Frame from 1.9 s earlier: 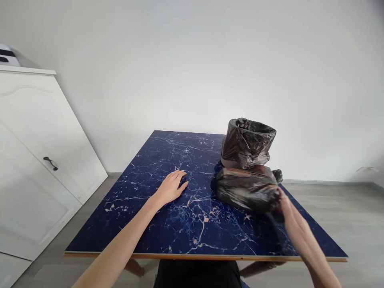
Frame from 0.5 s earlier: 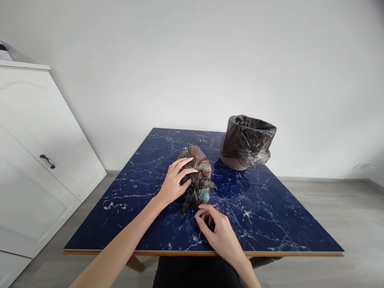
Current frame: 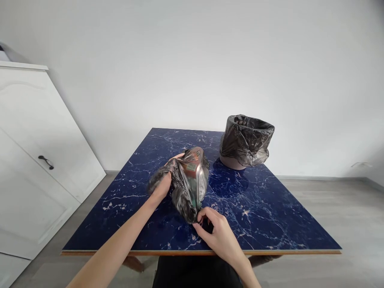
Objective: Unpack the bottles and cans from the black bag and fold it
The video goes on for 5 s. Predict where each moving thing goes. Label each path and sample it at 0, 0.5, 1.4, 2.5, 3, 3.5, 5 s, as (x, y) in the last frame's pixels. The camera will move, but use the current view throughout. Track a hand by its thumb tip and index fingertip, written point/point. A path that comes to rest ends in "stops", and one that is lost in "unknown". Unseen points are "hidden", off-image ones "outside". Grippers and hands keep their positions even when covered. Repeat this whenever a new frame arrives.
black plastic bag: (188, 182) (190, 188) (192, 180) (188, 186) (190, 190) (191, 188) (205, 195)
left hand: (176, 162)/(185, 156) (186, 170)/(184, 156) (167, 162)/(166, 157) (174, 205)/(170, 194) (179, 219)/(178, 192) (186, 215)/(186, 202) (124, 166)/(124, 166)
right hand: (197, 222)/(199, 224) (222, 205)/(223, 202) (210, 206)/(211, 214) (198, 218)/(206, 228) (194, 233)/(201, 239) (193, 238)/(201, 243) (259, 198)/(259, 204)

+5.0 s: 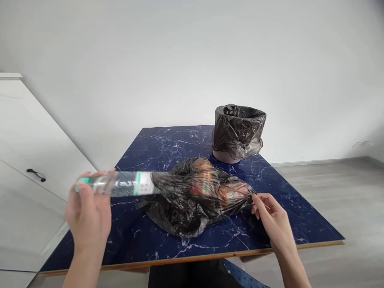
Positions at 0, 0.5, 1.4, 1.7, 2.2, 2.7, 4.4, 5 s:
black plastic bag: (195, 196) (196, 210) (197, 210) (198, 209) (189, 212) (190, 213) (200, 213) (194, 214)
clear water bottle with teal cap: (123, 184) (113, 158) (107, 156) stops
clear water bottle with teal cap: hidden (171, 192) (171, 192) (169, 193) (153, 178) (91, 176) (101, 172) (101, 172)
orange soda can: hidden hidden hidden hidden hidden hidden (193, 201) (179, 204)
left hand: (86, 181)/(93, 178) (103, 138)/(95, 136) (156, 201)/(163, 193) (174, 197)/(176, 188) (146, 177)/(143, 168) (77, 151)/(48, 142) (190, 219)/(197, 190) (178, 209)/(189, 194)
right hand: (252, 195)/(252, 201) (249, 199)/(250, 206) stops

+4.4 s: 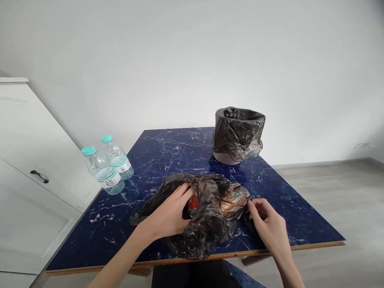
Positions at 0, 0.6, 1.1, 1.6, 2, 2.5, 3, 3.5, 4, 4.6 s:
black plastic bag: (201, 214) (195, 215) (196, 213) (183, 209) (200, 210) stops
orange soda can: (194, 202) (181, 205) (165, 191) (115, 184) (119, 177) (141, 166) (142, 170) (141, 167) (136, 163) (138, 163)
left hand: (192, 220)/(199, 191) (180, 210)/(191, 195) (169, 201)/(169, 176) (105, 186)/(119, 175) (117, 183)/(123, 171) (152, 171)/(138, 162) (154, 175)/(133, 162) (157, 181)/(160, 176) (154, 179)/(152, 172) (168, 195)/(158, 200)
right hand: (248, 202)/(249, 208) (247, 201)/(249, 209) (248, 202)/(250, 209) (248, 201)/(249, 209) (264, 200)/(263, 206) (258, 201)/(259, 208) stops

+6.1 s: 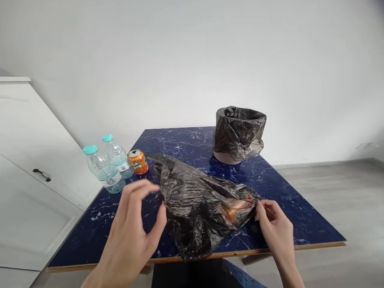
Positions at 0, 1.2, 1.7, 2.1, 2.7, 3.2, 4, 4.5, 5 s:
black plastic bag: (201, 205) (201, 209) (198, 207) (200, 210) (198, 209) (198, 209) (198, 211) stops
orange soda can: (238, 209) hidden hidden (213, 196) (129, 195) (131, 187) (133, 177) (132, 176) (131, 174)
right hand: (257, 202)/(258, 208) (257, 201)/(257, 207) (258, 199)/(258, 207) (262, 199)/(261, 206) (263, 198)/(263, 206) (260, 200)/(261, 208) (258, 201)/(260, 208) (258, 201)/(260, 209) (247, 216)/(251, 228)

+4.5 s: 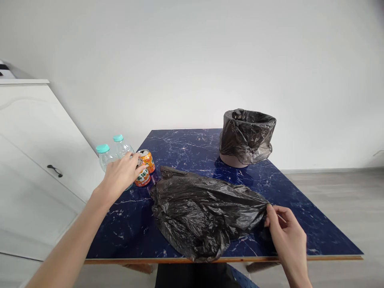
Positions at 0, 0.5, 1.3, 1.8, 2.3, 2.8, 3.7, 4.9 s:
black plastic bag: (204, 212) (205, 214) (195, 231) (206, 216) (203, 218) (204, 216) (207, 215) (209, 204)
left hand: (145, 164)/(140, 157) (180, 194)/(172, 171) (154, 194)/(153, 184) (171, 217)/(174, 194) (175, 243)/(194, 198) (188, 240)/(195, 205) (153, 206)/(160, 206) (197, 196)/(197, 182)
right hand: (267, 205)/(268, 214) (256, 220)/(259, 233) (242, 224)/(234, 219) (229, 219)/(229, 197) (218, 213)/(220, 188) (228, 219)/(227, 195) (275, 251)/(247, 230) (227, 215)/(224, 195)

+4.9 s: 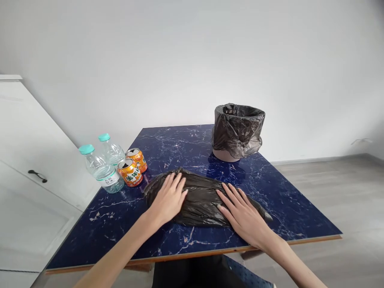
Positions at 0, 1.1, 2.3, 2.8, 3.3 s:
black plastic bag: (203, 200) (196, 197) (209, 202) (209, 196) (251, 186)
left hand: (190, 193)/(190, 180) (154, 212)/(157, 205) (182, 196)/(182, 179) (186, 194)/(187, 179) (165, 212)/(166, 201)
right hand: (221, 209)/(217, 190) (212, 201)/(208, 185) (232, 184)/(228, 178) (194, 217)/(193, 189) (230, 185)/(238, 173)

